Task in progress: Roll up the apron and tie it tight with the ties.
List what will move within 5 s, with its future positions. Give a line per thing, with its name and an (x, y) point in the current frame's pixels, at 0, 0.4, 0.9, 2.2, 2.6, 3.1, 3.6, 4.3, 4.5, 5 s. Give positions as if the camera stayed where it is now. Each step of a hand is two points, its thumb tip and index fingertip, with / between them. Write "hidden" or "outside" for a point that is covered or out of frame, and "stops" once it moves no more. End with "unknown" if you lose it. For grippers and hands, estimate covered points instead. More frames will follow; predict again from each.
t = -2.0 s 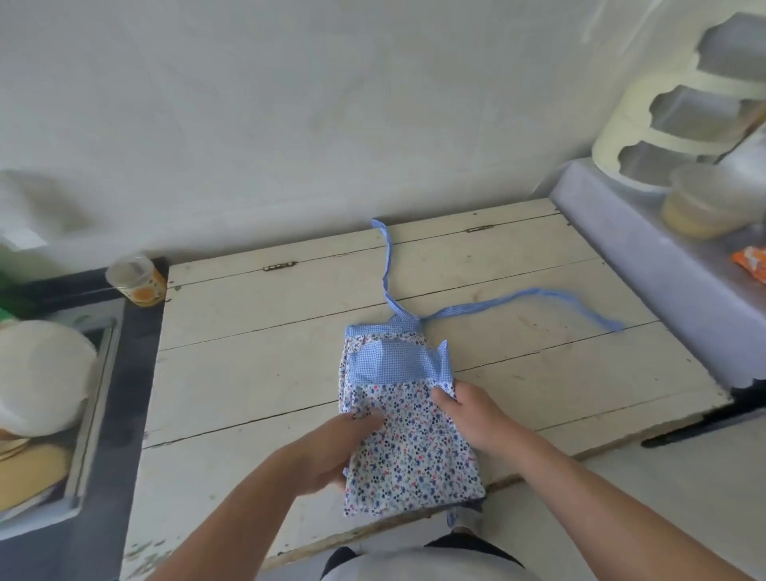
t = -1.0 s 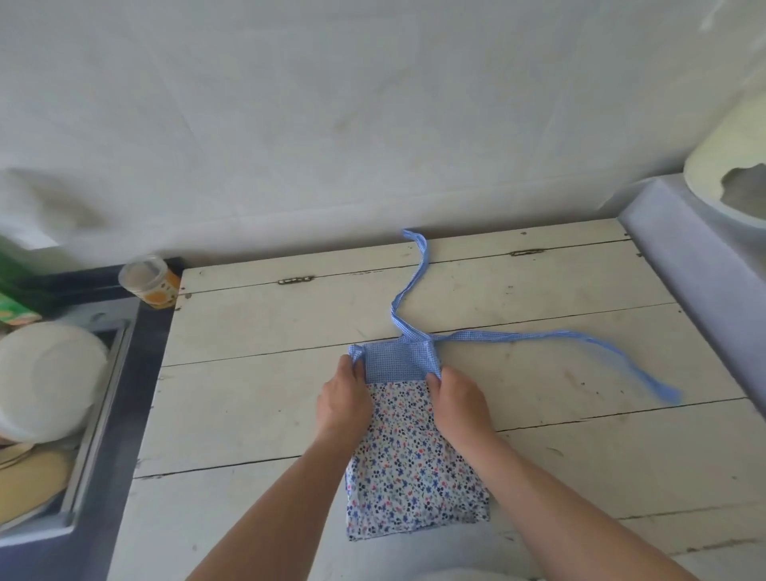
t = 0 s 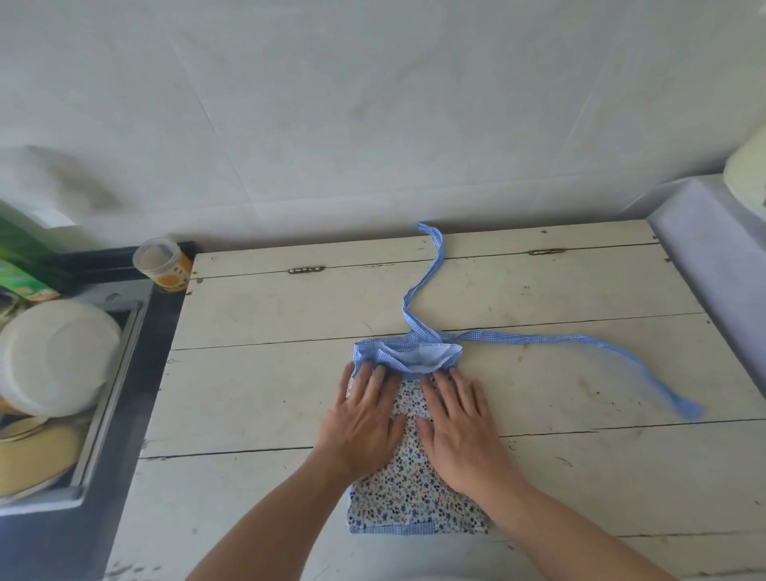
blue floral apron with gingham ties: (412, 434) (412, 434) (406, 428) (415, 465) (413, 463) (414, 443) (407, 454) (412, 457) (415, 451) (407, 448)
left hand: (400, 415)/(391, 376) (407, 439)/(408, 392) (397, 502)/(386, 496) (368, 554)/(404, 481) (376, 466)/(380, 496) (406, 449)/(402, 404) (415, 510)/(404, 442) (385, 432)/(377, 435) (379, 454)/(392, 418) (405, 483)/(411, 439)
right hand: (420, 417)/(430, 381) (413, 407)/(418, 361) (414, 413)/(415, 362) (484, 481)/(435, 452) (458, 463)/(490, 489) (440, 413)/(455, 438) (428, 505)/(413, 438) (437, 435)/(441, 429) (454, 444)/(444, 442) (436, 462)/(425, 437)

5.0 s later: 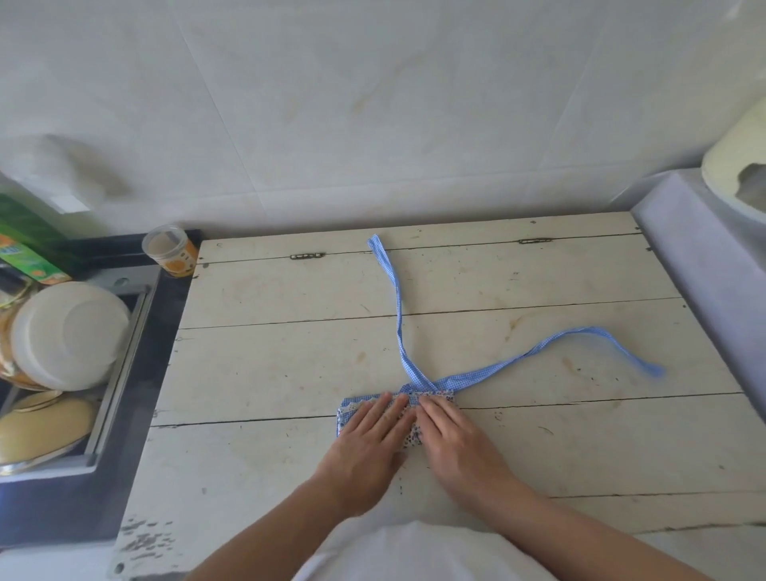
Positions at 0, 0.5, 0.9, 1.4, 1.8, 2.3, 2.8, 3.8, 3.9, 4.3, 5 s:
blue floral apron with gingham ties: (403, 419) (398, 427) (398, 441) (424, 459) (439, 477) (440, 477) (431, 464) (417, 343) (405, 314) (435, 458) (438, 431)
left hand: (401, 450)/(407, 412) (405, 409)/(374, 412) (403, 428)/(382, 436) (390, 457)/(400, 444) (394, 464)/(411, 463) (393, 467)/(411, 462) (384, 464)/(400, 452) (401, 343)/(395, 354) (390, 319)/(396, 319) (401, 428)/(410, 423) (411, 409)/(403, 414)
right hand: (430, 432)/(420, 410) (434, 433)/(427, 414) (435, 430)/(427, 416) (484, 381)/(481, 396) (496, 380)/(485, 389) (439, 387)/(445, 393) (465, 356)/(453, 354) (447, 387)/(436, 390) (455, 393)/(436, 396) (448, 343)/(438, 360) (501, 293)/(475, 305)

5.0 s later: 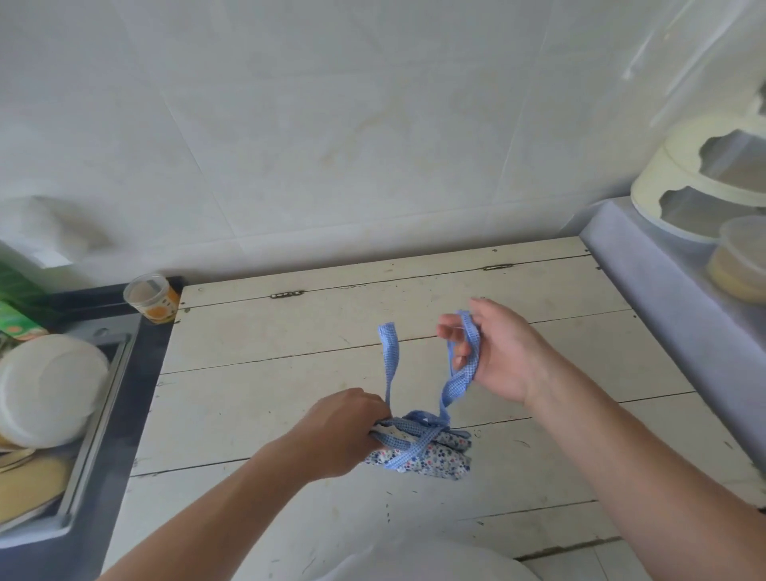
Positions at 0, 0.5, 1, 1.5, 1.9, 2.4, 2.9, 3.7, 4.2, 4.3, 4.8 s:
blue floral apron with gingham ties: (413, 446) (389, 343) (415, 417) (354, 387) (394, 357) (335, 292) (393, 412) (356, 389) (387, 488) (388, 496) (382, 501)
left hand: (387, 427)/(380, 433) (375, 345)/(357, 355) (370, 405)/(386, 397) (315, 376)/(329, 371) (342, 348)/(351, 334) (289, 308)/(287, 313) (348, 406)/(353, 401) (321, 419)/(330, 407) (371, 499)/(371, 493) (378, 486)/(388, 477) (381, 451)/(385, 460)
right hand: (459, 311)/(437, 324) (426, 379)/(423, 397) (448, 328)/(443, 339) (472, 273)/(441, 284) (403, 285)/(388, 311) (378, 382)/(383, 384) (430, 321)/(419, 329) (390, 413)/(387, 431) (380, 450)/(390, 458) (386, 454)/(399, 467) (384, 462)/(392, 473)

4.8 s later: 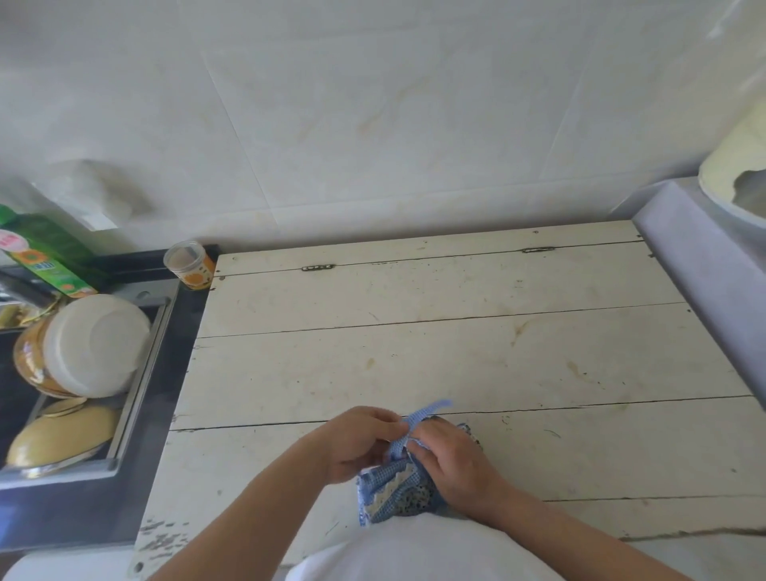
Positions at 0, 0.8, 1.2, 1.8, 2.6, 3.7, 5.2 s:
blue floral apron with gingham ties: (407, 477) (407, 470) (408, 477) (412, 482) (407, 450) (402, 436) (398, 427)
left hand: (407, 429)/(411, 437) (406, 425)/(412, 444) (405, 465)/(416, 459) (400, 449)/(399, 453) (383, 408)/(396, 417) (363, 386)/(372, 408) (405, 389)/(417, 424)
right hand: (411, 439)/(418, 451) (420, 420)/(437, 434) (426, 424)/(415, 432) (408, 440)/(418, 451) (437, 421)/(445, 439) (435, 385)/(441, 395) (433, 403)/(427, 396)

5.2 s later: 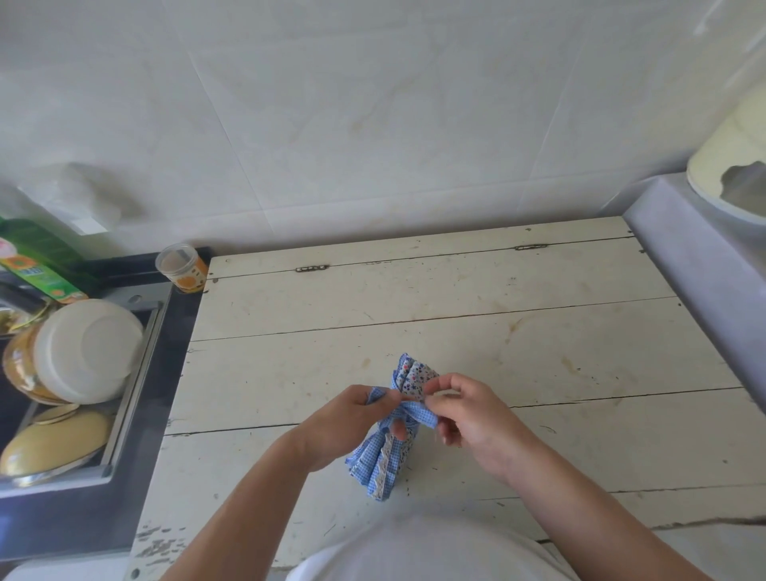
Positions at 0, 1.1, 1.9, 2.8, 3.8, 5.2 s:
blue floral apron with gingham ties: (394, 426) (389, 440) (392, 436) (388, 442) (391, 446) (402, 440)
left hand: (400, 389)/(413, 423) (393, 425)/(401, 417) (391, 404)/(392, 405) (388, 397)/(395, 409) (397, 403)/(383, 416) (389, 404)/(388, 417)
right hand: (428, 402)/(422, 395) (408, 405)/(406, 421) (419, 408)/(410, 411) (413, 421)/(414, 418) (407, 424)/(398, 420) (426, 403)/(424, 409)

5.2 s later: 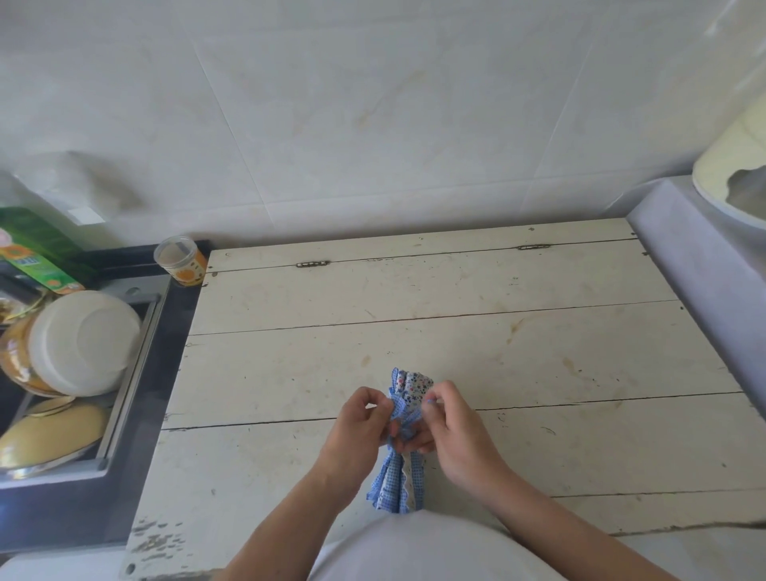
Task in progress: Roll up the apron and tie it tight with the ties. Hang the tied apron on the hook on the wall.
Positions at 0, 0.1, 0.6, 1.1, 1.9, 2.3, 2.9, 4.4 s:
blue floral apron with gingham ties: (402, 440) (396, 443) (397, 443) (400, 442) (405, 446) (403, 441) (411, 433) (452, 474)
left hand: (389, 403)/(389, 416) (393, 405)/(394, 417) (410, 415)/(409, 427) (402, 411)/(409, 421) (412, 429)/(397, 410) (401, 426)/(385, 418) (400, 429)/(398, 424) (442, 437)/(449, 457)
right hand: (427, 402)/(425, 409) (412, 416)/(413, 422) (406, 402)/(399, 402) (416, 410)/(413, 408) (416, 418)/(412, 414) (411, 423)/(404, 415) (414, 424)/(412, 426) (483, 444)/(475, 468)

